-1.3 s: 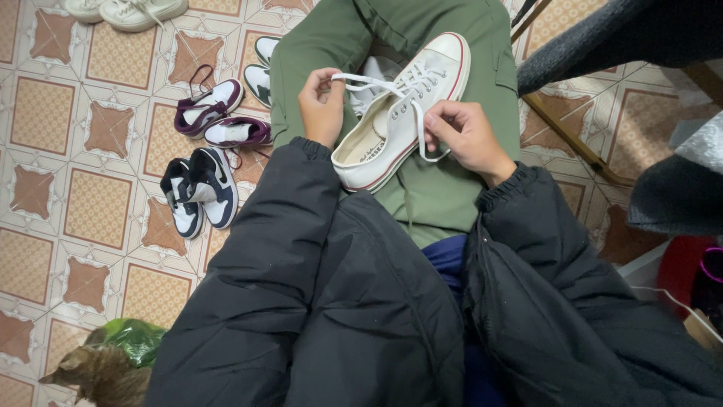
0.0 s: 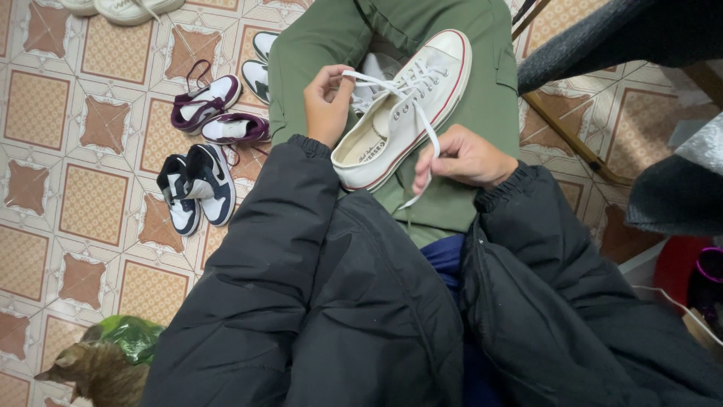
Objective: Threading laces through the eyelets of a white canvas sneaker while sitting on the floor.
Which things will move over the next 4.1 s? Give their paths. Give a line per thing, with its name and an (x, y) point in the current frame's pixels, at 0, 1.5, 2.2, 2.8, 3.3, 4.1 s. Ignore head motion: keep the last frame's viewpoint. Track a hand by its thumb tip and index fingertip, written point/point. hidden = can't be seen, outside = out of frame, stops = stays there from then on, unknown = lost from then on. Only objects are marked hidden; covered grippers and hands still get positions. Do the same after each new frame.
left hand: (351, 82)/(352, 72) (373, 89)/(376, 85) (376, 91)/(380, 88) stops
right hand: (433, 169)/(419, 173) (451, 160)/(451, 170) (423, 121)/(416, 131) (439, 109)/(446, 88) (428, 108)/(434, 88) (453, 126)/(449, 137)

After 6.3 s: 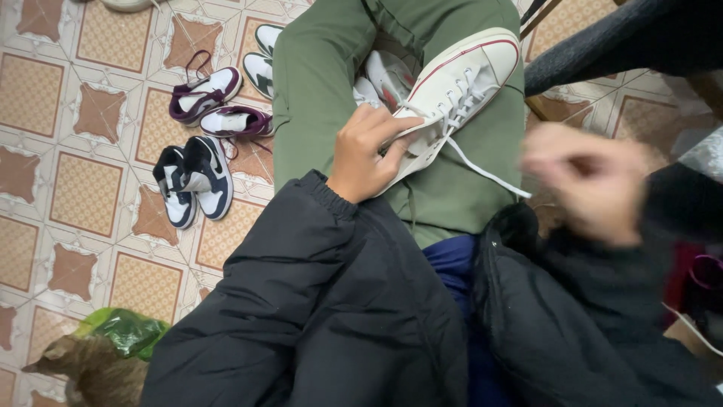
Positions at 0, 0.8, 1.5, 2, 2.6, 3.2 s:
white shoelace: (454, 133) (454, 103) (451, 104) (448, 102) (445, 103) (440, 106)
left hand: (407, 138)/(420, 122) (415, 135)/(422, 117) (419, 138)/(425, 114) (416, 124)/(423, 110) (414, 124)/(420, 108) (412, 114)/(415, 108)
right hand: (548, 174)/(545, 170) (427, 127)/(431, 124) (429, 126)/(431, 125) (427, 118)/(423, 123) (431, 130)/(437, 132) (439, 114)/(429, 121)

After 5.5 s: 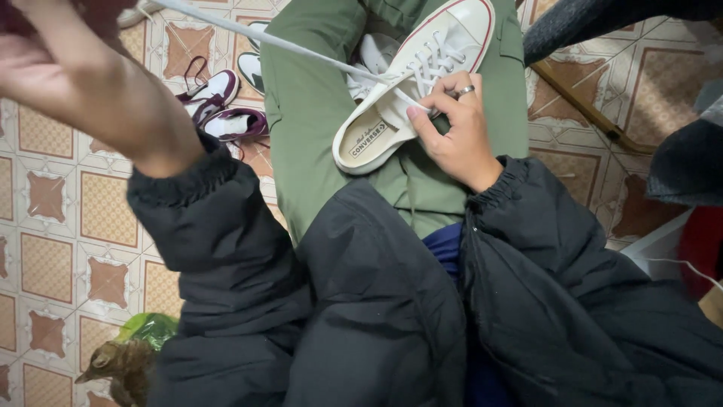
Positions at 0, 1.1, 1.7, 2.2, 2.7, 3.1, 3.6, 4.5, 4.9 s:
white shoelace: (382, 79) (406, 76) (401, 74) (411, 68) (413, 73) (415, 74) (414, 74) (411, 69) (398, 60)
right hand: (414, 112)/(419, 113) (412, 109)/(420, 109) (401, 118)/(413, 113) (400, 130)/(406, 118) (406, 131)/(410, 124) (408, 132)/(411, 126) (409, 135)/(411, 129) (412, 136)/(415, 130) (413, 136)/(416, 115)

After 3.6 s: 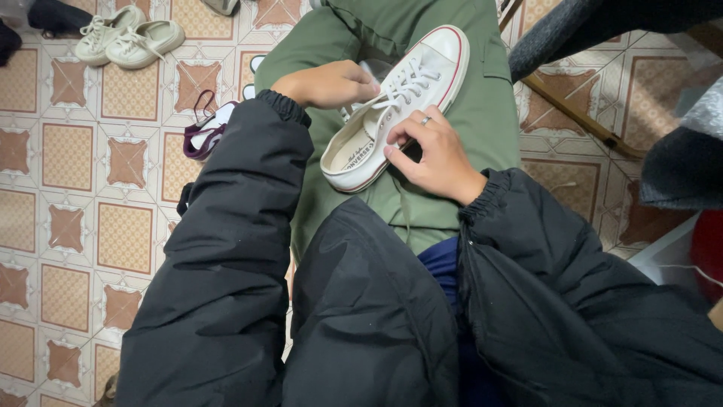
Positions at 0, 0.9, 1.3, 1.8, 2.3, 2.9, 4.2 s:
white shoelace: (395, 94) (385, 89) (361, 83) (345, 112) (362, 101) (394, 101) (396, 106)
left hand: (372, 89)/(368, 99) (322, 62)/(319, 74) (215, 51)/(218, 77) (69, 204)/(102, 261) (236, 169)/(250, 170) (369, 119)/(382, 92) (377, 124)/(398, 80)
right hand: (392, 150)/(393, 144) (395, 151)/(397, 145) (396, 151)/(396, 131) (388, 150)/(381, 111) (390, 149)/(386, 113) (402, 148)/(392, 119) (421, 151)/(406, 133)

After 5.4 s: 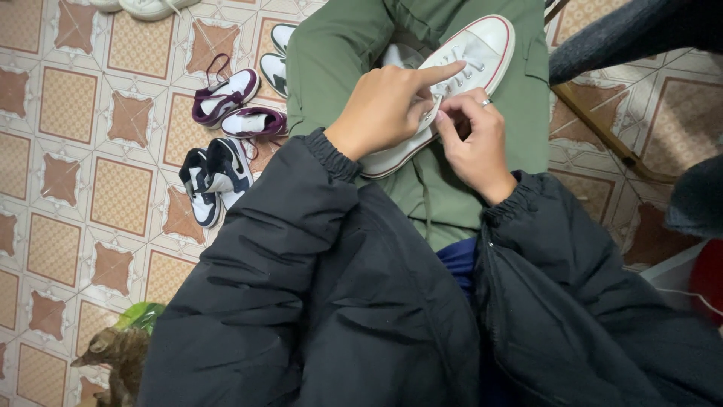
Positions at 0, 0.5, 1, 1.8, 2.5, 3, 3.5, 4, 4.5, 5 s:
white canvas sneaker with red stripe: (441, 96) (423, 107) (423, 107) (423, 107) (423, 107) (422, 105) (423, 104) (428, 102) (426, 109) (426, 109)
white shoelace: (437, 102) (433, 107) (428, 108) (418, 96) (421, 103) (427, 109) (427, 115) (423, 115) (419, 130) (420, 127)
left hand: (416, 105)/(458, 65) (403, 94)/(441, 67) (370, 70)/(415, 41) (380, 77)/(394, 52) (380, 80)/(393, 65) (396, 91)/(406, 79) (402, 89)/(408, 70) (404, 86)/(406, 74) (368, 74)/(371, 64) (378, 86)/(381, 78)
right hand: (440, 117)/(441, 114) (485, 139)/(484, 137) (546, 138)/(544, 133) (432, 117)/(435, 109) (471, 137)/(474, 137) (519, 145)/(521, 141) (504, 201)/(512, 199) (437, 230)/(442, 226) (425, 161)/(423, 153) (432, 149)/(427, 150)

